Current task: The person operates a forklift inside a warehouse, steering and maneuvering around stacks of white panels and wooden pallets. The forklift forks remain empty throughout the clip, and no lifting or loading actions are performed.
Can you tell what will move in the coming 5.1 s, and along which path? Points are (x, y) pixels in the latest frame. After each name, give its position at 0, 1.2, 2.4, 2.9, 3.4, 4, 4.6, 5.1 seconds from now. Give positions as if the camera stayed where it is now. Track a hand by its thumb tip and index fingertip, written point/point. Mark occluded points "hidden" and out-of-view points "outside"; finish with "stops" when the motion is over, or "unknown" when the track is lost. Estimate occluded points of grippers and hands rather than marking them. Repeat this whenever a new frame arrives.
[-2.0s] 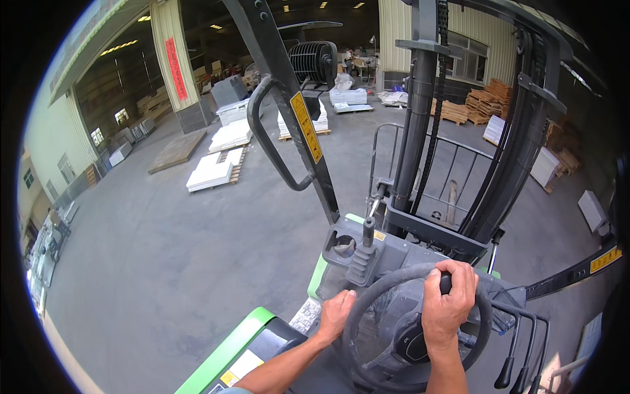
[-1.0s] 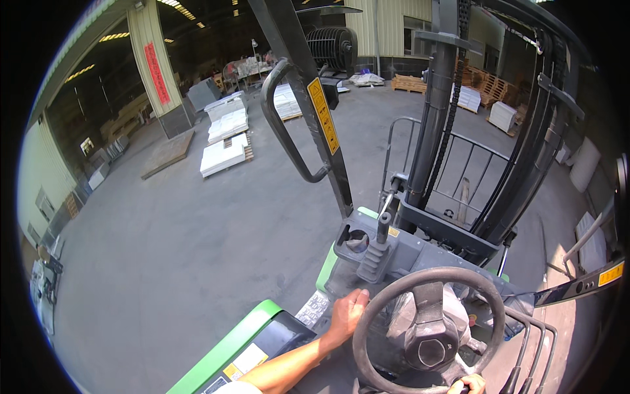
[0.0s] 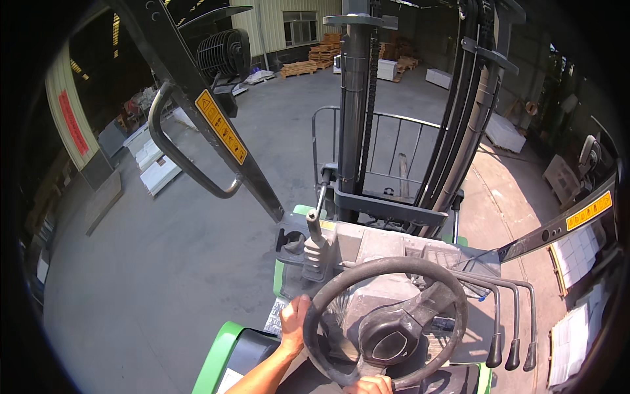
black forklift steering wheel: (386, 327) (383, 343) (378, 322) (408, 319) (428, 337) (378, 364) (354, 350) (365, 348)
left hand: (307, 299)/(309, 306) (309, 311)/(305, 310) (340, 324)/(356, 333) (351, 328)/(360, 336) (360, 342)/(362, 346) (345, 350)/(347, 357) (336, 349)/(339, 352) (303, 322)/(315, 332)
right hand: (350, 392)/(352, 387) (461, 335)/(465, 332) (405, 276)/(413, 268) (357, 387)/(362, 381) (480, 308)/(490, 306) outside (434, 342)/(438, 340) (445, 331)/(449, 331)

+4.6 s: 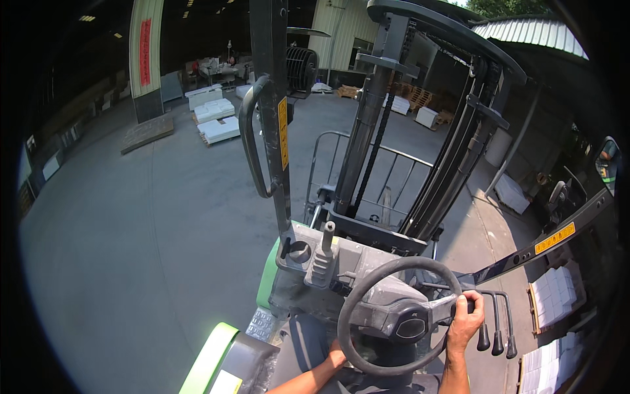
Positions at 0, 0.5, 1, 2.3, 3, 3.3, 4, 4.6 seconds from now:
black forklift steering wheel: (404, 317) (413, 313) (455, 298) (452, 297) (444, 299) (446, 300) stops
left hand: (354, 341)/(356, 344) (338, 311)/(347, 319) (375, 270)/(369, 279) (378, 261)/(372, 276) (373, 261)/(368, 274) (376, 265)/(369, 278) (372, 263)/(366, 277) (368, 264)/(365, 277)
right hand: (463, 299)/(465, 298) (467, 293)/(470, 293) (486, 285)/(490, 282) (484, 287)/(489, 284) (475, 314)/(481, 310) (465, 332)/(474, 327) (439, 353)/(447, 346) (403, 348)/(412, 342)

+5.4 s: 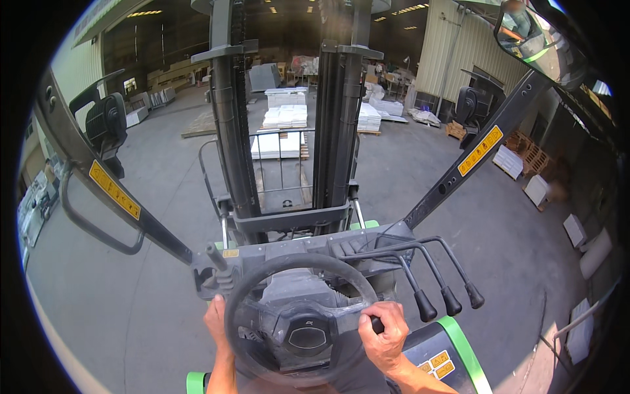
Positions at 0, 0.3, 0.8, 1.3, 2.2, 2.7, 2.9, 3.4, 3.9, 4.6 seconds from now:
black forklift steering wheel: (304, 324) (308, 324) (317, 331) (313, 323) (311, 321) (312, 320) (309, 321) (299, 327) stops
left hand: (216, 297)/(222, 312) (217, 298)/(224, 313) (217, 300)/(225, 315) (223, 298)/(229, 310) (221, 308)/(228, 318) (222, 309)/(230, 319) (221, 309)/(229, 321) (220, 323)/(228, 328) (226, 326)/(228, 326) (226, 321)/(233, 326)
right hand: (356, 318)/(360, 315) (251, 376)/(250, 372) (369, 339)/(371, 337) (246, 369)/(248, 364) (247, 374)/(249, 369) (256, 379)/(257, 375) (286, 387)/(287, 384) (294, 270)/(295, 266) (316, 378)/(317, 375) (238, 365)/(236, 358)

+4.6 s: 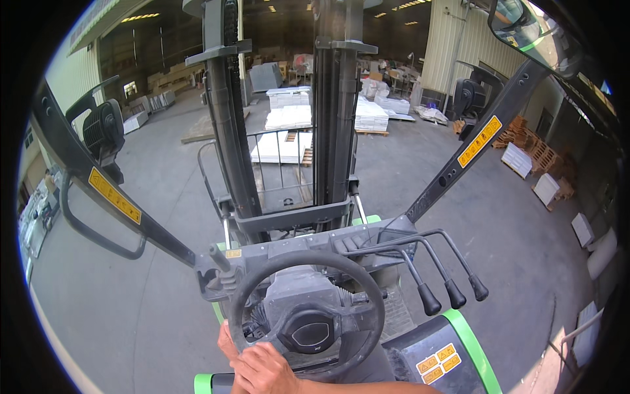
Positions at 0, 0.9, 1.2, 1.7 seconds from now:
left hand: (235, 320)/(241, 325) (230, 290)/(234, 304) (229, 292)/(236, 307) (227, 294)/(232, 307)
right hand: (247, 363)/(244, 356) (245, 360)/(243, 353) (251, 279)/(253, 275) (281, 386)/(283, 383)

